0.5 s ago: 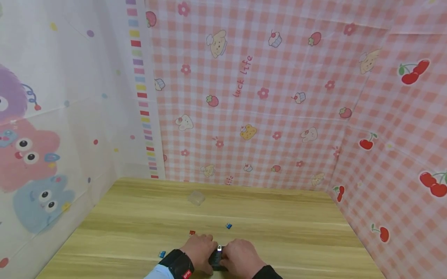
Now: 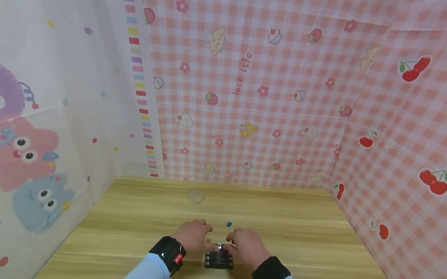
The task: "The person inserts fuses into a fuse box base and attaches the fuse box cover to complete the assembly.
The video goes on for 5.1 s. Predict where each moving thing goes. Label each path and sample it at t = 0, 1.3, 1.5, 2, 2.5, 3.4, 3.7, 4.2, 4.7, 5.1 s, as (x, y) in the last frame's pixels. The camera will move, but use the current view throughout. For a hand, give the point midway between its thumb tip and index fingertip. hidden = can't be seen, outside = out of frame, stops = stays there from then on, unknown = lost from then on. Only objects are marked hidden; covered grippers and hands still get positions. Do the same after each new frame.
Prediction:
left hand: (214, 236) (192, 218) (193, 220) (194, 223) (194, 225) (193, 230) (192, 228) stops
right hand: (224, 241) (224, 244) (224, 245) (225, 247) stops

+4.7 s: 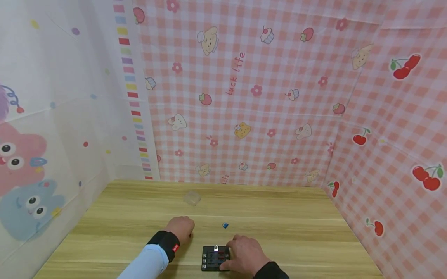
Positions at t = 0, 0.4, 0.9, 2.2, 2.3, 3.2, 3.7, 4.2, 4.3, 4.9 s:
red blade fuse: hidden hidden hidden hidden hidden (202, 230) (206, 232) (208, 234) (208, 235) (212, 242)
left hand: (189, 229) (189, 229) (190, 229) (189, 230) (190, 229) (201, 227) (205, 229) (208, 231) (209, 231) (210, 240)

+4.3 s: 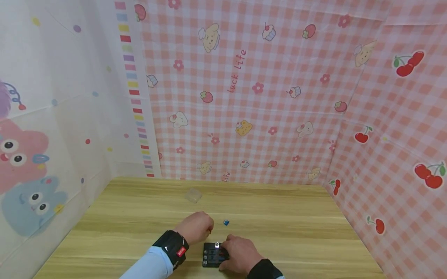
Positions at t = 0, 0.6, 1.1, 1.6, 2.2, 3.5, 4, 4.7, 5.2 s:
red blade fuse: (210, 232) (213, 239) (214, 244) hidden hidden hidden hidden hidden hidden
left hand: (210, 229) (212, 237) (213, 241) stops

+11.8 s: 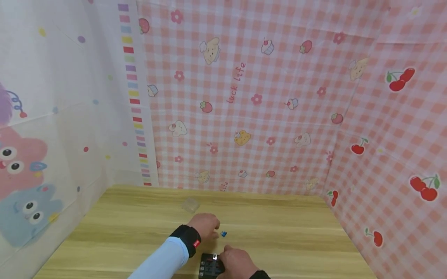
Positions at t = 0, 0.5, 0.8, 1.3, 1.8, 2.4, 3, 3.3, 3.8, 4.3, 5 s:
left hand: (216, 229) (222, 227) (224, 227) (224, 226) (224, 227) (224, 227) (223, 227) (224, 226) (223, 227) (223, 225) (224, 223)

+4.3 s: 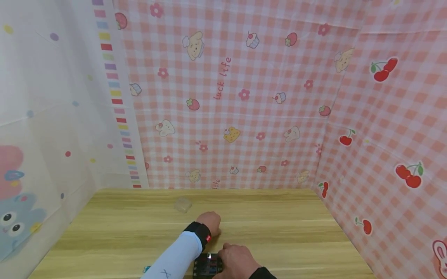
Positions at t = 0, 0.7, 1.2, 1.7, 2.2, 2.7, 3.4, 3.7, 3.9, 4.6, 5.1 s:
blue blade fuse: hidden hidden hidden hidden hidden hidden (208, 230) (209, 230) (208, 231) (204, 234) (203, 239)
left hand: (215, 224) (217, 221) (216, 221) (213, 220) (209, 219) (207, 221) (206, 227) (207, 227) (207, 228) (203, 231) (202, 236)

